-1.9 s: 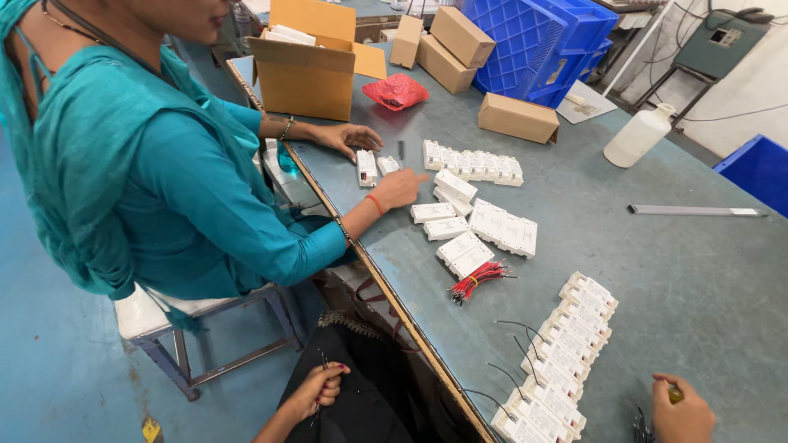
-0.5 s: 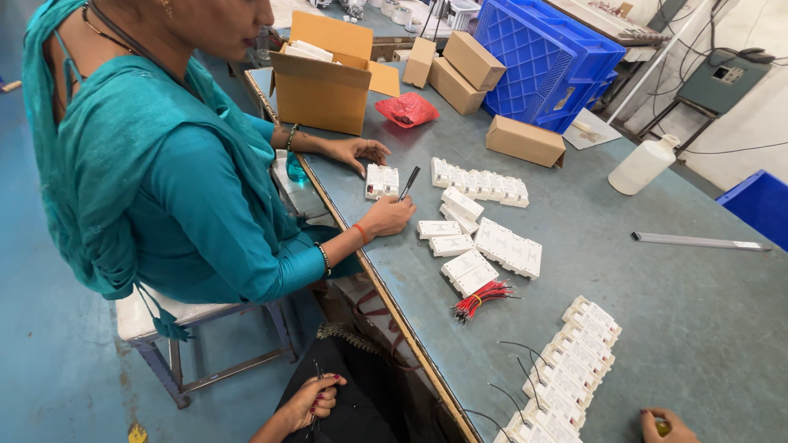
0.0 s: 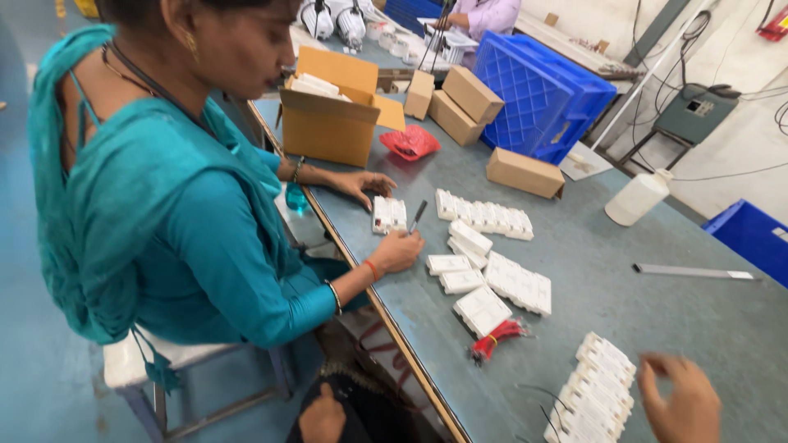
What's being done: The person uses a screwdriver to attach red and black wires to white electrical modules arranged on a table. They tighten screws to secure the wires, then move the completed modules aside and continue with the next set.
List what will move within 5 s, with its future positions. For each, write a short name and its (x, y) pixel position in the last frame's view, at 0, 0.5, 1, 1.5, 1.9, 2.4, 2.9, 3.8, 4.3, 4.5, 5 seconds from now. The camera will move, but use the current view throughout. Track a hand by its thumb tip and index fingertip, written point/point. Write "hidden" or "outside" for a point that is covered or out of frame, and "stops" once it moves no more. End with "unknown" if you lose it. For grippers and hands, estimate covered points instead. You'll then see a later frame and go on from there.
white electrical module: (398, 214) (398, 214) (410, 197) (411, 164) (422, 160) (435, 157) (414, 179) (413, 218) (412, 239) stops
white electrical module: (380, 214) (380, 214) (380, 214) (380, 214) (380, 214) (380, 214) (380, 214) (408, 170) (418, 156) (386, 183) (357, 180)
left hand: (338, 399)/(324, 379) (399, 242)/(404, 241) (412, 216)/(406, 217) (412, 210)/(409, 210) (409, 200)/(407, 202) (405, 199)/(403, 199) (409, 202)/(407, 202) (335, 323)/(325, 319) (338, 326)/(329, 327) (337, 329)/(328, 326) (329, 335)/(313, 326)
right hand: (641, 368)/(643, 359) (403, 195)/(413, 200) (407, 203)/(420, 191) (409, 179)/(421, 159) (423, 168)/(436, 149) (428, 164)/(432, 155) (433, 175)/(429, 168) (397, 184)/(406, 154) (415, 156)/(407, 150) (389, 192)/(389, 172) (409, 221)/(414, 187)

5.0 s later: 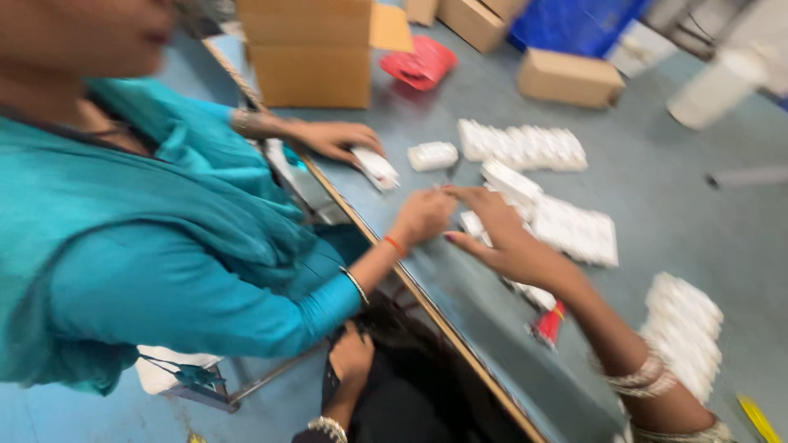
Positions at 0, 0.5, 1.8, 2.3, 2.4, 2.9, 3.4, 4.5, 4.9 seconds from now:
yellow-handled screwdriver: (761, 421) (761, 421) outside (749, 375) (742, 374) (726, 387) (725, 388) (717, 390) (713, 386)
small bunch of black wires: hidden (338, 394) (652, 302) (654, 312) (650, 316) (651, 340) (654, 351) (644, 362) (652, 371)
single black wire: hidden hidden hidden hidden hidden hidden (687, 358) (667, 371) (668, 371)
left hand: (366, 333)/(347, 325) (348, 391)/(341, 387) (657, 308)/(651, 301) (650, 321)/(641, 313) (643, 327)/(639, 318) (649, 346)/(653, 345) (652, 356)/(646, 352) (640, 375)/(621, 356) (644, 376)/(631, 364)
right hand: (452, 241)/(451, 193) outside outside outside/(762, 395) outside/(765, 398) (780, 404)/(761, 424) (775, 399)/(761, 425) (757, 399)/(755, 426) (754, 396)/(752, 421)

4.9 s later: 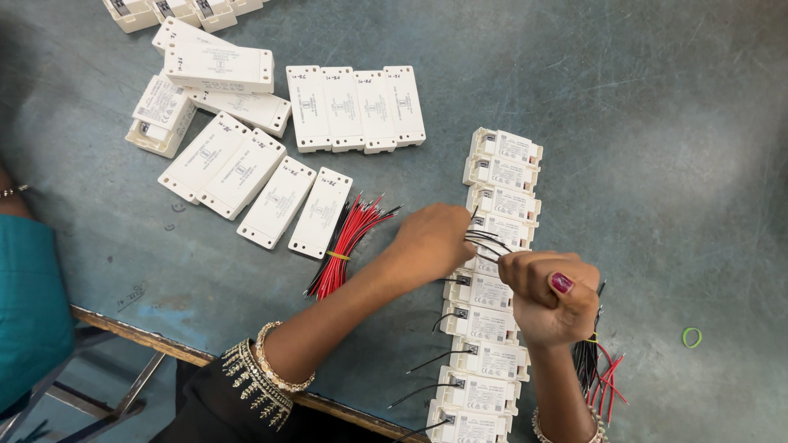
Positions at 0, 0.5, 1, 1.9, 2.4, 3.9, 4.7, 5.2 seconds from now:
yellow-handled screwdriver: (520, 271) (549, 263) (526, 247) (523, 248) (520, 245) (519, 241) (517, 238) (551, 230)
small bunch of black wires: (478, 236) (469, 207) (465, 183) (449, 166) (457, 184) (472, 194) (459, 189) (488, 155)
single black wire: (483, 247) (440, 239) stops
single black wire: hidden hidden (490, 205) (463, 213) (450, 213) hidden hidden hidden
left hand: (468, 248)/(456, 235) (463, 212)/(453, 226) (466, 191)/(457, 185) (442, 202)/(429, 198) (443, 196)/(447, 189) (459, 211)/(455, 207) (466, 201)/(455, 193) (485, 168)/(488, 181)
right hand: (558, 282)/(561, 298) (609, 262)/(586, 288) (577, 255)/(560, 277) (571, 255)/(564, 280) (567, 251)/(561, 277) (564, 237)/(561, 265) (566, 235)/(560, 264) (601, 230)/(585, 255)

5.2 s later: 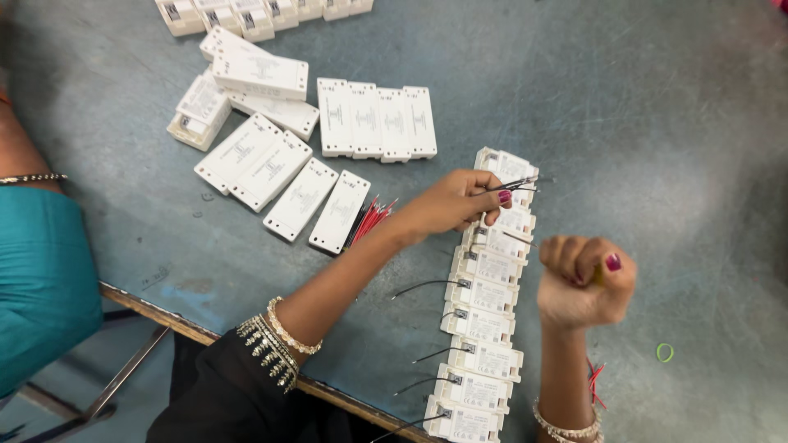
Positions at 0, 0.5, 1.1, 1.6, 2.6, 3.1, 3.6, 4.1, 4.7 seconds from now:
yellow-handled screwdriver: (560, 256) (543, 257) (534, 265) (584, 255) (535, 252) (538, 250) (538, 247) (549, 246) (531, 196)
small bunch of black wires: (510, 187) (515, 159) (429, 188) stops
group of three white modules: (506, 192) (506, 192) (506, 192) (506, 192) (506, 192) (506, 192) (506, 192) (506, 192) (490, 189)
left hand: (502, 200)/(503, 211) (484, 170)/(494, 173) (523, 222)/(521, 211) (489, 208)/(485, 208) (483, 221)/(478, 217) (482, 223)/(478, 220) (482, 225)/(478, 223) (479, 224)/(478, 223) (469, 169)/(464, 165)
right hand: (604, 258)/(587, 280) (527, 225)/(523, 242) (512, 250)/(524, 248) (655, 244)/(603, 257) (578, 241)/(552, 270) (580, 239)/(555, 268) (576, 237)/(554, 264) (596, 230)/(571, 257) (501, 228)/(509, 149)

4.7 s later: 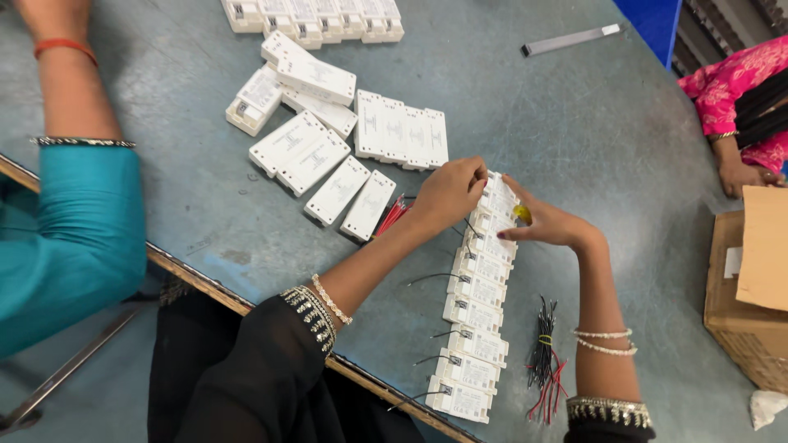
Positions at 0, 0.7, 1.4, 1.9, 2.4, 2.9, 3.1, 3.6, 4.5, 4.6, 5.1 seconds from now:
yellow-handled screwdriver: (523, 214) (529, 208) (523, 182) (526, 180) outside outside outside outside (553, 440) (547, 435) (537, 416)
small bunch of black wires: (440, 197) (440, 197) (440, 197) (440, 197) (440, 197) (447, 201) (441, 198) (445, 167) (434, 353) (435, 355) (441, 360)
group of three white modules: (497, 202) (492, 206) (503, 189) (504, 193) outside outside outside (448, 410) (443, 393) stops
left hand: (483, 182)/(479, 179) (478, 187)/(475, 185) (469, 189)/(468, 188) (472, 182)/(470, 179) (452, 169)/(450, 166) (446, 206)/(439, 200) (434, 196)/(433, 191) (445, 174)/(433, 165) (444, 377)/(440, 372) (445, 380)/(441, 374) (450, 388)/(442, 383)
right hand: (497, 238)/(506, 174) (496, 247)/(503, 180) (495, 223)/(519, 156) (493, 216)/(521, 167) outside/(509, 431) outside outside/(499, 429) outside/(500, 423) (620, 415)/outside (604, 407)/(563, 437) (560, 385)/(535, 415)

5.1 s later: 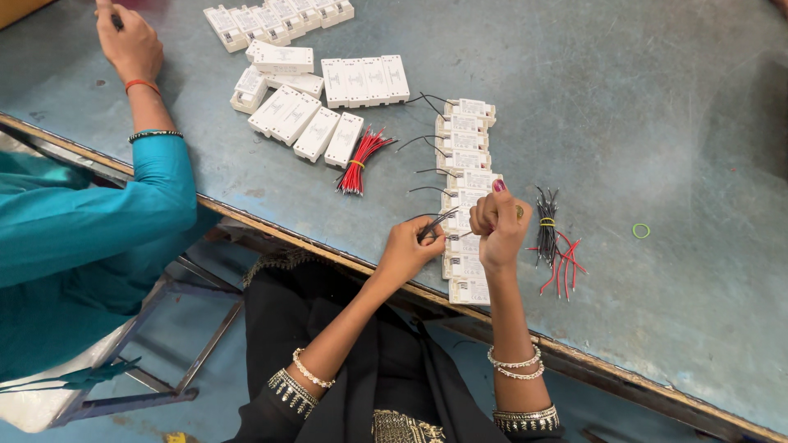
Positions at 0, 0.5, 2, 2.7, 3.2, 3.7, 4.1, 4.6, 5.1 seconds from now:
yellow-handled screwdriver: (497, 223) (491, 221) (488, 236) (497, 227) (458, 240) (457, 237) (508, 218) (482, 229) (478, 227)
small bunch of black wires: (433, 224) (433, 225) (440, 231) (415, 223) (415, 220) (414, 220) (411, 220) (425, 228) (427, 228)
left hand: (444, 241)/(438, 240) (441, 241)/(435, 241) (444, 251)/(437, 245) (427, 225)/(423, 226) (426, 226)/(422, 230) (426, 227)/(421, 232) (424, 229)/(420, 228) (437, 240)/(432, 237) (437, 240)/(433, 236)
right hand: (502, 187)/(501, 226) (494, 188)/(492, 225) (494, 205)/(497, 237) (497, 196)/(502, 229) (431, 235)/(437, 226) (435, 228)/(442, 231) (500, 197)/(487, 217) (505, 199)/(501, 230) (497, 199)/(498, 230)

